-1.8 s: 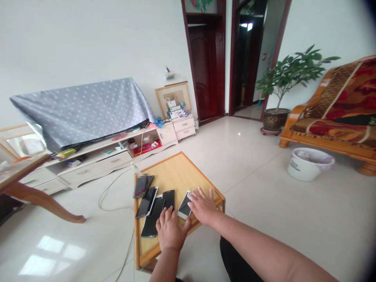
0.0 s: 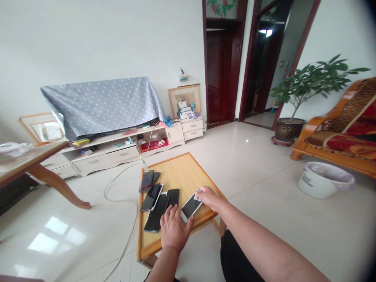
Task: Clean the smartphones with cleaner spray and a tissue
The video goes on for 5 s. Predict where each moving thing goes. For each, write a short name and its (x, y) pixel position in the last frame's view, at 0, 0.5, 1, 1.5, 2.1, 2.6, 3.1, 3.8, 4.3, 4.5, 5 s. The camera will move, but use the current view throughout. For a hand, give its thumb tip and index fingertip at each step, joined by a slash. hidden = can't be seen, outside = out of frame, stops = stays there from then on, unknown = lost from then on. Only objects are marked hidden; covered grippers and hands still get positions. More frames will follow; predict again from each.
crumpled white tissue: (198, 195) (200, 193) (198, 193) (199, 191) (196, 191) (195, 195) (202, 199) (204, 200) (187, 210) (194, 203) (193, 201)
left hand: (190, 217)/(182, 208) (181, 221)/(185, 207) (183, 215)/(183, 208) (187, 216)/(177, 204) (191, 219)/(184, 208) (190, 220)/(185, 213) (190, 220)/(185, 212) (188, 220)/(187, 209) (187, 221)/(185, 210) (186, 222)/(184, 211) (185, 225)/(182, 213)
right hand: (195, 193)/(198, 196) (200, 190)/(200, 196) (201, 189)/(196, 194) (199, 191)/(199, 196) (196, 191)/(198, 197) (198, 195)/(198, 198) (205, 201)/(202, 198) (205, 200)/(203, 199) (190, 217)/(186, 216) (194, 209)/(192, 208) (191, 210)/(192, 203)

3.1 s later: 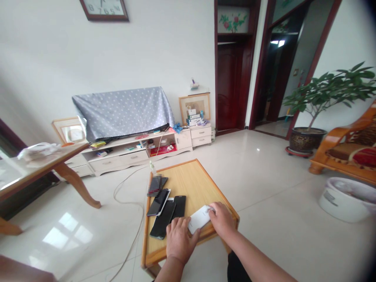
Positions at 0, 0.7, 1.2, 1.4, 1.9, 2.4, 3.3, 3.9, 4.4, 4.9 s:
crumpled white tissue: (210, 209) (211, 210) (194, 219) (201, 212) (200, 210) (192, 216) (190, 223) (200, 214) (192, 224) (193, 210)
left hand: (196, 229)/(192, 221) (195, 229)/(194, 217) (194, 230)/(192, 218) (193, 232)/(191, 219) (192, 234)/(188, 221) (190, 234)/(187, 221) (190, 231)/(188, 218) stops
right hand: (213, 211)/(210, 208) (213, 210)/(210, 209) (197, 226)/(193, 225) (202, 219)/(199, 217) (198, 219)/(199, 211) (191, 224)/(191, 217) (192, 226)/(190, 218) (200, 222)/(198, 217) (195, 228)/(191, 223) (191, 219)/(189, 214)

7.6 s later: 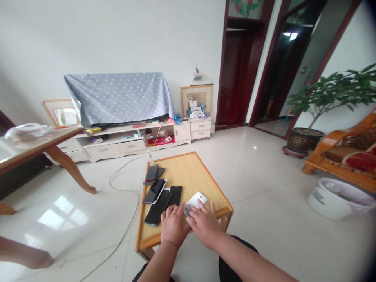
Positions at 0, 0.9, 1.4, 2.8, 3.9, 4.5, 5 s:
crumpled white tissue: (189, 209) (189, 210) (196, 196) (197, 197) (195, 204) (189, 205) (188, 204)
right hand: (191, 214)/(188, 211) (192, 218)/(187, 219) (195, 206)/(193, 200) (196, 208)/(194, 202) (196, 206)/(196, 210) (193, 208)/(190, 211) (191, 210)/(187, 208)

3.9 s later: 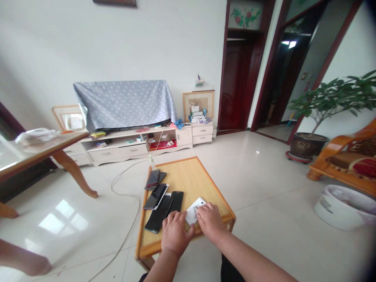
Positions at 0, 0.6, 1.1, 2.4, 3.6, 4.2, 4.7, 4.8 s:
white smartphone: (195, 211) (198, 208) (198, 208) (192, 214) stops
crumpled white tissue: (196, 211) (191, 212) (190, 210) (196, 204) (195, 202) (187, 219) (194, 211) (191, 213)
left hand: (191, 226)/(188, 214) (191, 225)/(188, 213) (190, 225)/(188, 213) (188, 227)/(185, 216) (187, 231)/(182, 215) (188, 232)/(183, 224) (186, 233)/(184, 222) (186, 232)/(184, 221)
right hand: (198, 213)/(198, 217) (195, 215)/(192, 218) (192, 217)/(188, 214) (195, 217)/(191, 211) (192, 217)/(192, 208) (190, 230)/(187, 225) (191, 227)/(190, 217) (189, 229)/(188, 219)

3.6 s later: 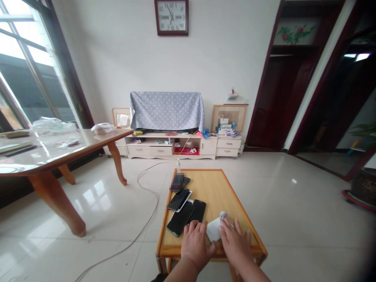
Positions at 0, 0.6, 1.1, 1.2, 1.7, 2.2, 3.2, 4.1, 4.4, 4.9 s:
white smartphone: (216, 230) (219, 229) (219, 227) (219, 227) (219, 226) stops
crumpled white tissue: (223, 216) (213, 231) (222, 225) (219, 226) (220, 229) (215, 227) (211, 221) (222, 225) (219, 230) (224, 222)
left hand: (215, 244)/(209, 225) (216, 245)/(210, 235) (215, 245)/(211, 233) (214, 244)/(212, 232) stops
right hand: (219, 231)/(218, 221) (216, 244)/(212, 238) (218, 241)/(216, 230) (216, 243)/(214, 232) (218, 243)/(216, 232) (215, 240)/(212, 231) (213, 229)/(209, 223) (220, 239)/(218, 228) (219, 244)/(215, 233) (227, 233)/(223, 233)

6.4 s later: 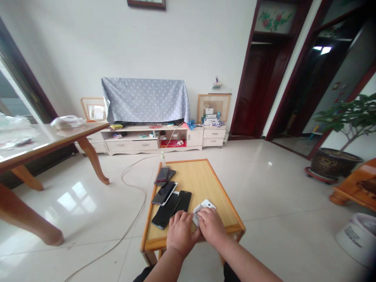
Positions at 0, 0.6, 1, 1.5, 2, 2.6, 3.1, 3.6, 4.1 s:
white smartphone: (204, 210) (202, 212) (205, 212) (210, 214) (212, 212) (206, 206) (206, 189) stops
crumpled white tissue: (197, 212) (208, 205) (212, 205) (219, 203) (220, 203) (212, 197) (214, 183) (197, 193) (197, 191)
left hand: (198, 226)/(196, 216) (198, 228)/(195, 216) (201, 228)/(198, 215) (211, 226)/(203, 219) (210, 223)/(203, 219) (205, 219)/(200, 213) (201, 199)/(200, 196) (199, 198)/(199, 201) (198, 200)/(198, 200)
right hand: (202, 216)/(198, 216) (211, 217)/(205, 210) (216, 208)/(215, 209) (222, 205)/(221, 207) (224, 201)/(223, 206) (214, 195)/(214, 198) (219, 180)/(216, 184) (202, 190)/(199, 192) (202, 189)/(201, 191)

